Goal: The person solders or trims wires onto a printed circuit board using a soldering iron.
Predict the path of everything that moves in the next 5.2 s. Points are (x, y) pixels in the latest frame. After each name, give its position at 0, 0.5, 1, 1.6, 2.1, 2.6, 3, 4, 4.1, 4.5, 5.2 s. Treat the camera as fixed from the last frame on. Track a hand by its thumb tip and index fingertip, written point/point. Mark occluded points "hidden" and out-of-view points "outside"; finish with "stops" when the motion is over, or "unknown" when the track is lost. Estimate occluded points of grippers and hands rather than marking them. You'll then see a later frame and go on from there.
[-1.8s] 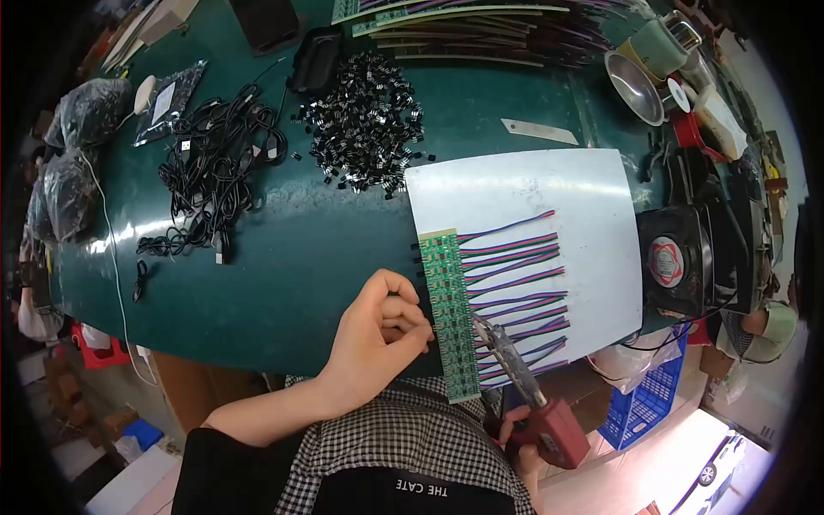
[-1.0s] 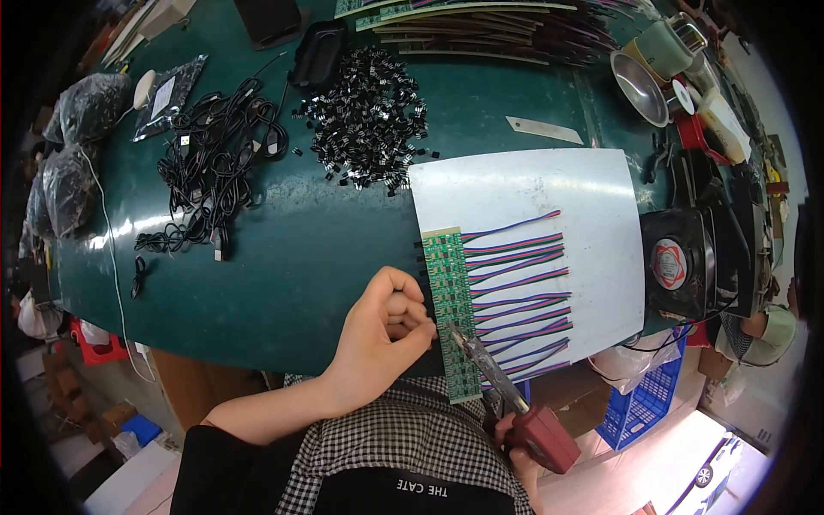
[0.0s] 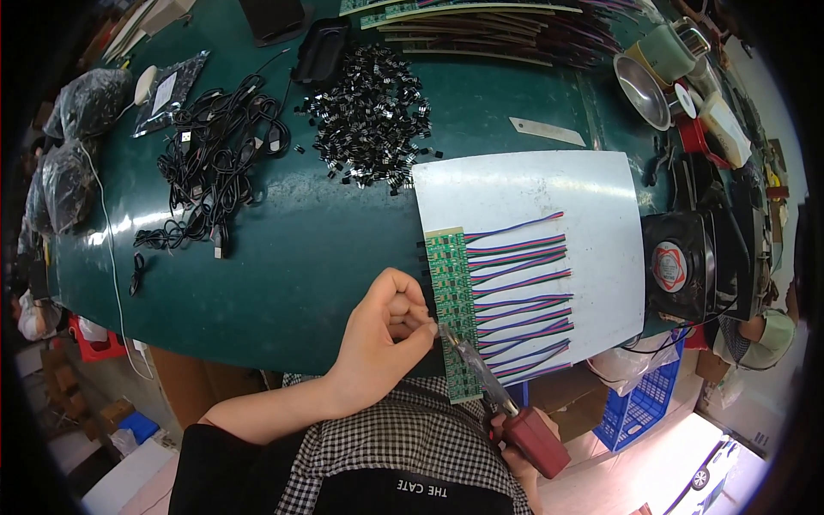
red soldering gun: (518, 422) (519, 421) (524, 418) (559, 411) (558, 410) (551, 415) (544, 415) (522, 419) (522, 419) (522, 425) (550, 421)
right hand: (482, 456)/(514, 411) (484, 456)/(512, 412) (500, 454)/(504, 416) (542, 452)/(541, 403) (541, 454)/(539, 403) (536, 458)/(521, 406) (526, 459)/(523, 412) (491, 458)/(513, 413) (490, 458)/(514, 412) (490, 461)/(514, 417) (526, 464)/(520, 419)

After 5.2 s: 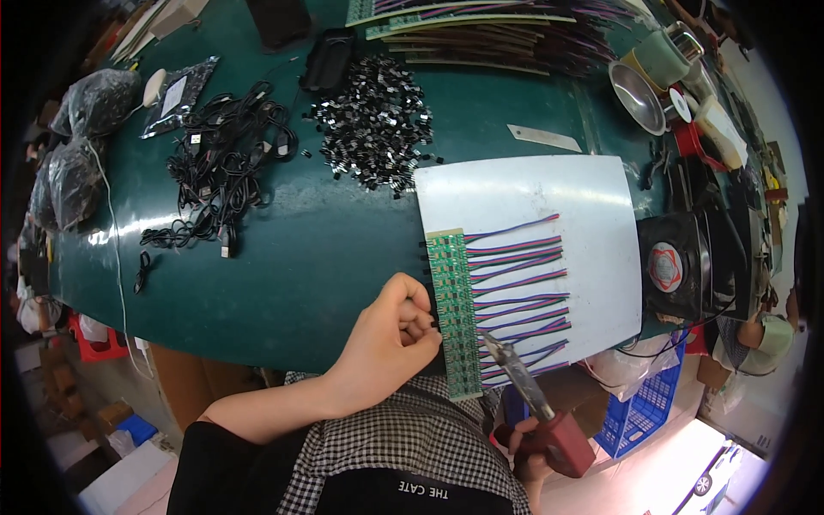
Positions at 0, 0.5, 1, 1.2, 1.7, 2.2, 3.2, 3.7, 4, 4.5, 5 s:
red soldering gun: (551, 424) (568, 410) (561, 413) (559, 418) (549, 423) (536, 427) (524, 431) (526, 433) (566, 426) (584, 417) (576, 420)
left hand: (437, 335)/(423, 311) (346, 195)/(331, 177) (384, 276)/(389, 270) (427, 356)/(433, 344) (437, 349)/(430, 347) (441, 345)/(426, 345) (439, 343)/(423, 345) unknown
right hand: (527, 466)/(521, 422) (551, 452)/(551, 406) (545, 459)/(539, 411) (541, 462)/(530, 415) (534, 469)/(521, 418) (521, 467)/(509, 429) (493, 469)/(514, 425) (509, 469)/(513, 438) (552, 469)/(538, 422) (561, 459)/(574, 401) (557, 464)/(556, 418)

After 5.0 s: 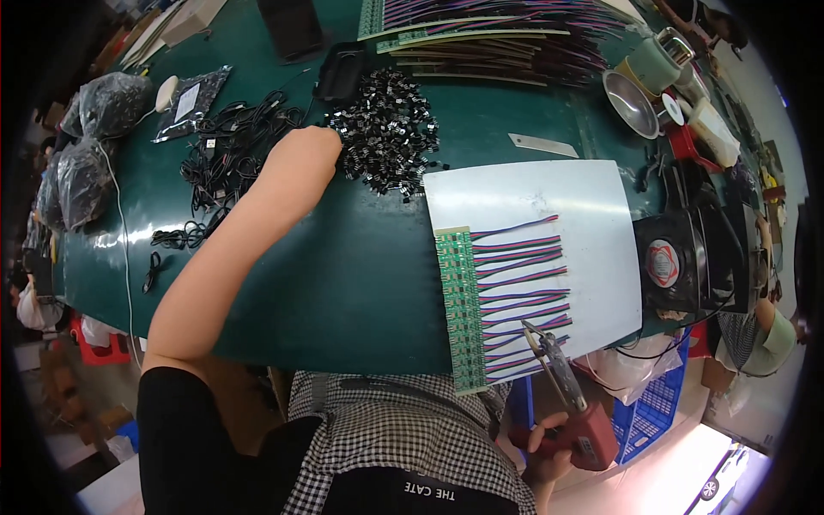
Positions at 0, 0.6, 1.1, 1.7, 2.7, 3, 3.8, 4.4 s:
red soldering gun: (581, 416) (579, 421) (581, 424) (556, 427) (533, 433) (534, 433) (535, 435) (574, 429)
small black component: hidden (428, 356) (448, 360) (450, 353) stops
left hand: (319, 160)/(313, 155) (413, 352)/(426, 349) (442, 368)/(448, 360) (445, 355)/(440, 353) stops
right hand: (563, 459)/(561, 415) (562, 464)/(556, 417) (563, 466)/(557, 420) (545, 468)/(524, 426) (508, 471)/(518, 430) (506, 472)/(518, 429) (507, 471)/(514, 434) (560, 467)/(539, 431)

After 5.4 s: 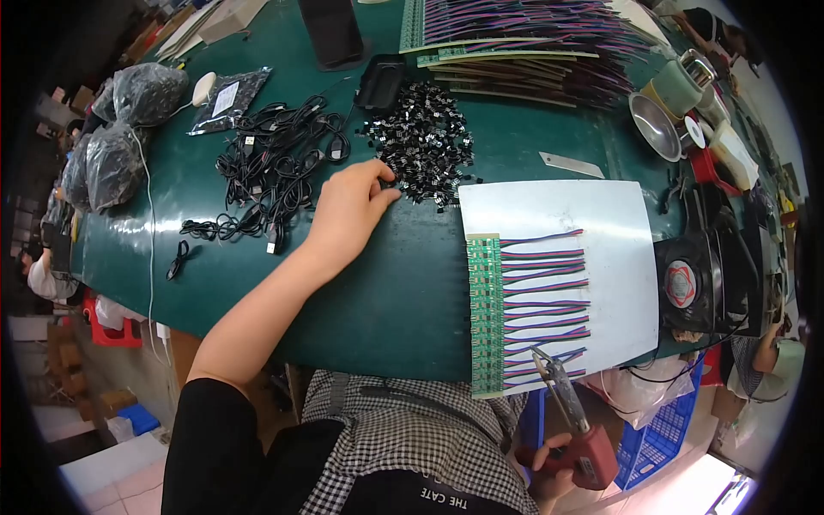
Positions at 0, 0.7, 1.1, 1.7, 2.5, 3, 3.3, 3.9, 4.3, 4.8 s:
red soldering gun: (585, 438) (581, 441) (579, 444) (575, 444) (559, 447) (549, 451) (541, 451) (539, 454) (541, 454) (595, 460)
left hand: (393, 195)/(388, 181) (442, 365)/(452, 361) (454, 372)/(465, 365) (458, 372)/(464, 359) (466, 367)/(462, 352) stops
right hand: (569, 477)/(572, 432) (565, 482)/(560, 435) (560, 484)/(552, 439) (557, 484)/(550, 437) (544, 484)/(533, 447) (523, 483)/(522, 455) (511, 489)/(530, 448) (507, 491)/(532, 450) (511, 492)/(533, 449) (580, 496)/(560, 456)

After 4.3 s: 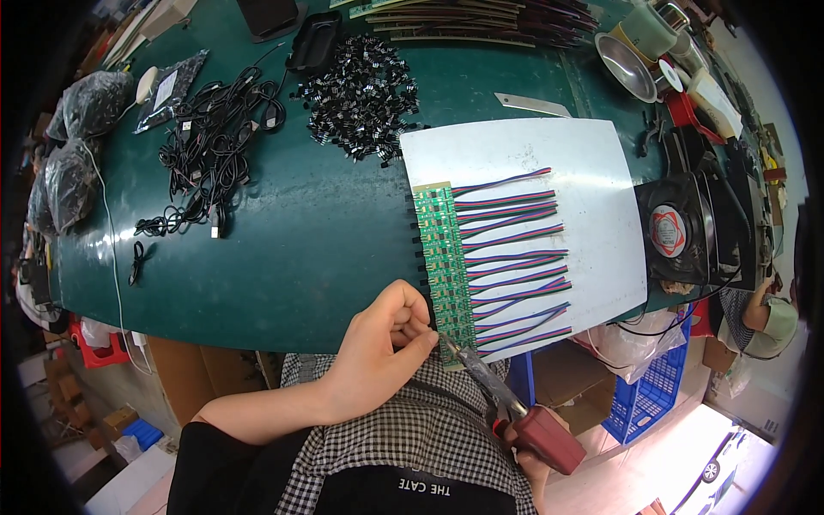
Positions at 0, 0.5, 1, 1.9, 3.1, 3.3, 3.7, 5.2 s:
red soldering gun: (530, 420) (588, 426) (670, 333) (677, 413) (578, 403) (572, 407) (550, 417) (529, 424)
left hand: (432, 336)/(420, 321) (433, 337)/(421, 323) (415, 325)/(409, 305) (344, 171)/(340, 164) (438, 354)/(430, 344) stops
right hand: (503, 463)/(521, 414) (576, 467)/(550, 422) (673, 370)/(675, 344) (666, 438)/(663, 406) (560, 451)/(552, 398) (559, 453)/(544, 402) (538, 463)/(522, 418) (504, 462)/(515, 425)

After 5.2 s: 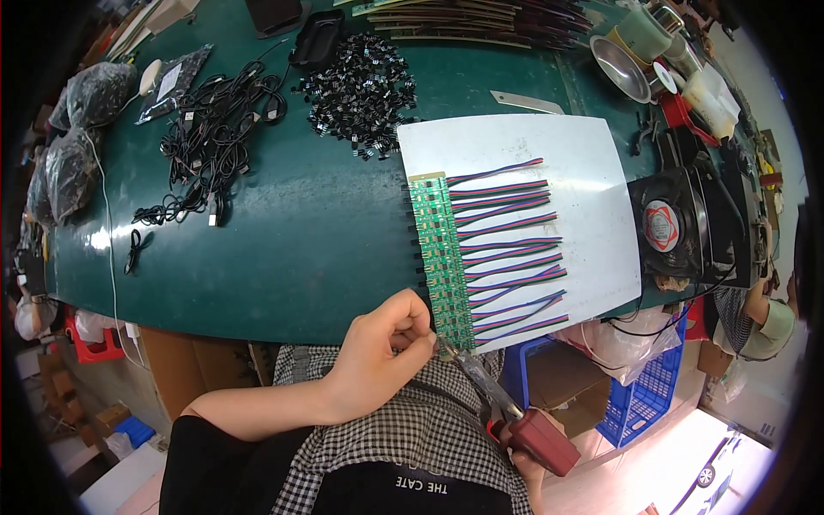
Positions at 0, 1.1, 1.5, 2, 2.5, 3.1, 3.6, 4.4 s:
red soldering gun: (524, 421) (558, 415) (572, 410) (571, 410) (572, 407) (573, 408) (565, 412) (537, 421)
small black component: hidden hidden hidden hidden (369, 187) (402, 272) (432, 348) (436, 346)
left hand: (431, 339)/(418, 334) (431, 337)/(419, 332) (379, 202)/(370, 174) (366, 151)/(362, 142) (358, 197)/(364, 181) (405, 299)/(408, 304) (427, 349)/(411, 328) (429, 347)/(419, 325)
right hand: (499, 459)/(510, 423) (545, 456)/(535, 408) (558, 450)/(558, 401) (554, 453)/(550, 406) (553, 451)/(557, 400) (552, 453)/(555, 399) (553, 456)/(540, 407) (528, 465)/(512, 425)

